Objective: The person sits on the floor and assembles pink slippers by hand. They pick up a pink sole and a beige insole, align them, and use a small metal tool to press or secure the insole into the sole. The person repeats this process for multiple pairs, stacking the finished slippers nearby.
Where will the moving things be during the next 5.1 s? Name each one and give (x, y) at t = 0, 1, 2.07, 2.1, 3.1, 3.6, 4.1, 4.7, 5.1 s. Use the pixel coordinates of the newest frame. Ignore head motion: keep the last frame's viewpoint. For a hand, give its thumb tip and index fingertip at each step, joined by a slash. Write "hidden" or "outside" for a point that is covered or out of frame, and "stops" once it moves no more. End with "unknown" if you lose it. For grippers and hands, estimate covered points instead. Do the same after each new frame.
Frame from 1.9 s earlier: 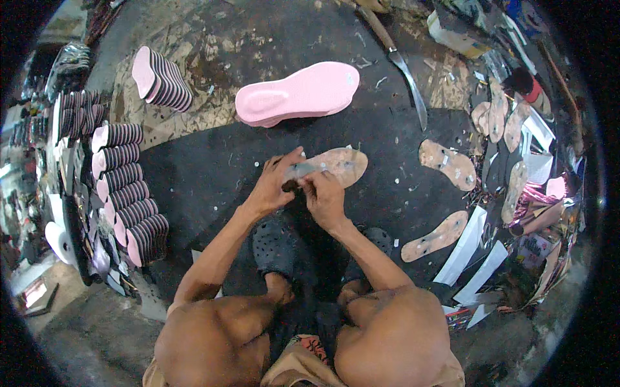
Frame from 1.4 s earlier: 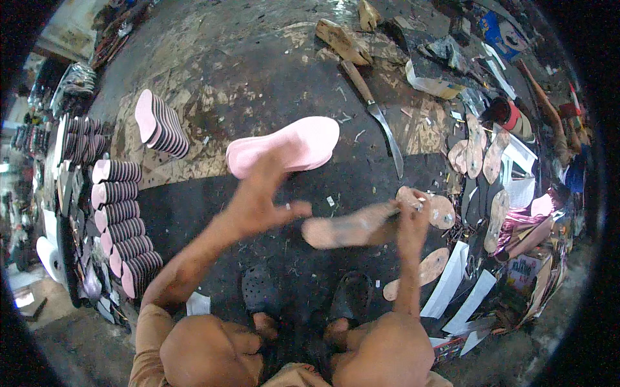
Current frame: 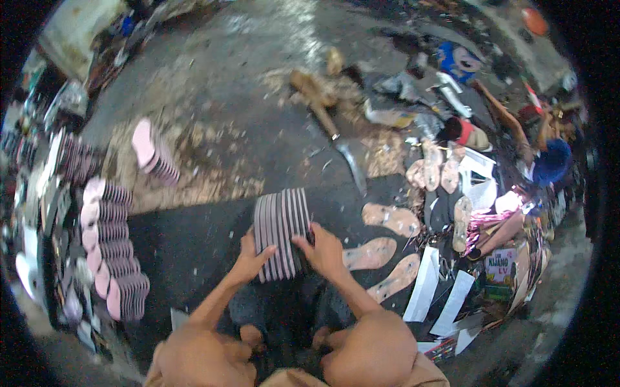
beige insole template: (368, 254) (368, 254) (368, 254) (368, 254) (358, 263) (337, 268) (293, 242) (288, 242) (282, 242)
stack of pink soles: (283, 234) (151, 318) (149, 302) stops
stack of pink soles: (154, 152) (154, 152) (155, 162) (167, 164) (260, 242) (288, 239) stops
left hand: (272, 253)/(251, 228) (145, 327)/(154, 312) (135, 152)/(129, 143) (144, 149)/(145, 148) (250, 235)/(264, 218) (275, 251)/(275, 187) (262, 264)/(269, 236) (255, 259)/(252, 218) (258, 263)/(254, 222)
right hand: (294, 241)/(308, 222) (294, 244)/(296, 221) (337, 272)/(336, 264) (359, 270)/(360, 264) (378, 269)/(393, 251) (372, 250)/(371, 246) (338, 238)/(336, 234) (333, 243)/(331, 236) (323, 238)/(326, 235)

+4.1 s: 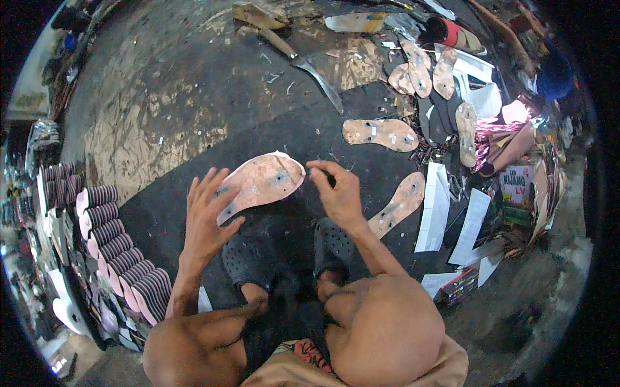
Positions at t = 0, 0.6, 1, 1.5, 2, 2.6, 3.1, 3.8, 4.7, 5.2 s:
beige insole template: (260, 184) (256, 185) (248, 187) (263, 177) (232, 162) (246, 187) (243, 188) (226, 163) (247, 186) (254, 181)
thin metal awl: hidden hidden (306, 166) (320, 160) (336, 154) (311, 168) (301, 169) (285, 172) hidden hidden
left hand: (235, 218)/(232, 185) (227, 214)/(210, 171) (231, 217)/(214, 174) (231, 218)/(218, 177) (211, 197)/(189, 158) (223, 220)/(213, 179) (225, 218)/(212, 175) (208, 198)/(192, 160) (228, 216)/(216, 174) (229, 213)/(214, 167)
right hand: (315, 167)/(312, 162) (309, 174)/(306, 166) (294, 171)/(296, 167) (225, 189)/(226, 180) (328, 151)/(326, 154) (306, 163)/(305, 166) (281, 176)/(286, 171) (274, 173)/(276, 174) (278, 174)/(284, 171) (238, 200)/(244, 196)

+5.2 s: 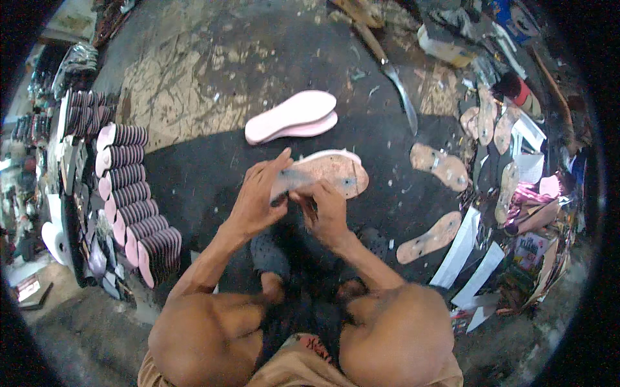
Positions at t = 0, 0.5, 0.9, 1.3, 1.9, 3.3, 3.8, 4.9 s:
beige insole template: (322, 176) (302, 160) (311, 171) (310, 173) (304, 148) (312, 179) (309, 176) (312, 173)
thin metal awl: hidden (403, 174) (373, 167) (358, 167) (334, 179) (375, 180) (349, 169) (409, 169)
left hand: (279, 199)/(282, 148) (272, 183)/(267, 142) (281, 194)/(280, 153) (284, 195)/(278, 147) (274, 172)/(274, 128) (278, 199)/(286, 158) (282, 199)/(286, 158) (267, 173)/(276, 158)
right hand: (299, 190)/(305, 188) (403, 168)/(396, 168) (373, 162)/(372, 164) (348, 167)/(354, 164) (329, 177)/(332, 173) (379, 175)/(376, 177) (353, 176)/(358, 177) (407, 162)/(400, 164)

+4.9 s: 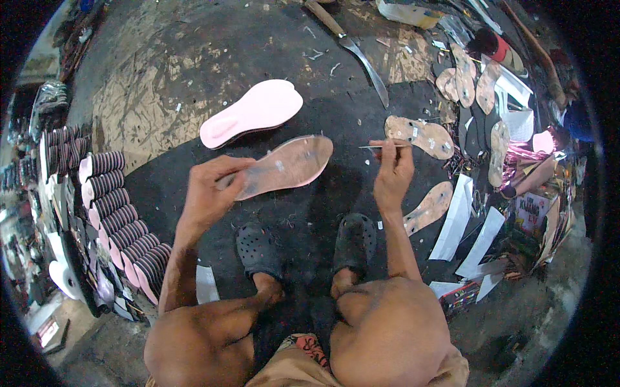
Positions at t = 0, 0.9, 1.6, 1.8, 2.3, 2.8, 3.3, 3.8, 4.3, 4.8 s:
beige insole template: (281, 167) (279, 168) (282, 162) (255, 115) (283, 167) (288, 162) (264, 129) (283, 167) (281, 167) (287, 163)
thin metal awl: (384, 146) (331, 141) (329, 144) (328, 144) (334, 145) (328, 153) (322, 163) (345, 143) (347, 140) (349, 137)
left hand: (235, 175)/(241, 159) (259, 197)/(255, 165) (253, 194)/(246, 155) (232, 151)/(223, 113) (259, 196)/(257, 159) (262, 195)/(241, 142) (239, 167)/(228, 126) (256, 194)/(255, 159) (261, 194)/(258, 158) (262, 194)/(257, 150)
right hand: (380, 139)/(374, 142) (328, 140)/(331, 139) (272, 183)/(276, 179) (325, 142)/(326, 143) (334, 138)/(336, 139) (269, 160)/(273, 153) (303, 165)/(306, 163) (343, 138)/(343, 140) (314, 148)/(317, 143) (263, 175)/(266, 169)

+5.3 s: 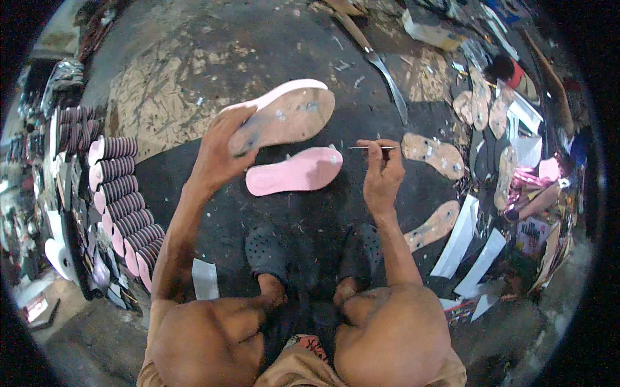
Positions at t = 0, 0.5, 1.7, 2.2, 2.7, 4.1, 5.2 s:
beige insole template: (283, 120) (299, 173) (286, 128) (297, 173) (292, 174) (397, 175) (476, 142)
stack of pink soles: (271, 115) (271, 115) (271, 115) (271, 115) (271, 115) (259, 131) (273, 131)
beige insole template: (434, 155) (434, 155) (434, 155) (434, 155) (434, 155) (417, 148) (488, 101)
thin metal awl: (371, 147) (349, 156) (379, 147) (348, 156) hidden hidden hidden
left hand: (251, 158)/(251, 117) (273, 196)/(276, 163) (251, 163)/(252, 120) (272, 196)/(275, 163) (273, 197)/(274, 163) (251, 144)/(257, 91) (271, 147)/(272, 97)
right hand: (372, 144)/(371, 145) (347, 151)/(349, 153) (377, 143)/(374, 146) (348, 151)/(348, 153) (318, 159)/(323, 155) (426, 167)/(453, 150) (423, 217)/(451, 217)

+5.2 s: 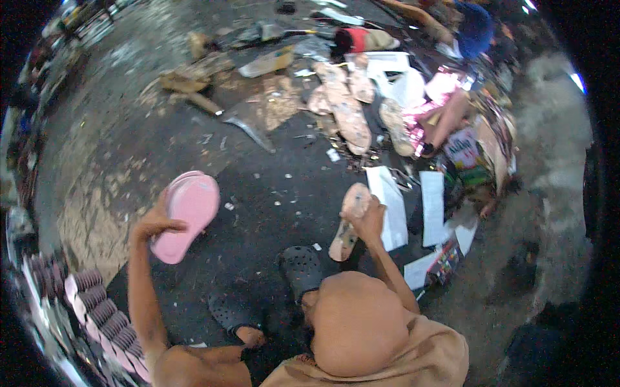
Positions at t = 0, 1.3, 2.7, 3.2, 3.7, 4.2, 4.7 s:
stack of pink soles: (185, 215) (94, 365) (164, 370) (151, 366) stops
long knife with wooden handle: (230, 118) (230, 118) (230, 118) (230, 118) (230, 118) (217, 108) hidden
white paper sheet: (207, 360) (207, 360) (207, 360) (207, 360) (169, 348) (157, 324) (71, 266)
left hand: (188, 228)/(174, 189) (115, 360)/(104, 363) (163, 375)/(170, 355) (186, 353)/(185, 362) (195, 364)/(186, 361) (178, 351)/(172, 350) (95, 296)/(84, 283)
right hand: (348, 212)/(373, 196) (322, 128)/(320, 113) (288, 179)/(281, 165) (323, 199)/(321, 185) (311, 208)/(314, 194) (220, 116)/(221, 97) (347, 122)/(351, 104)

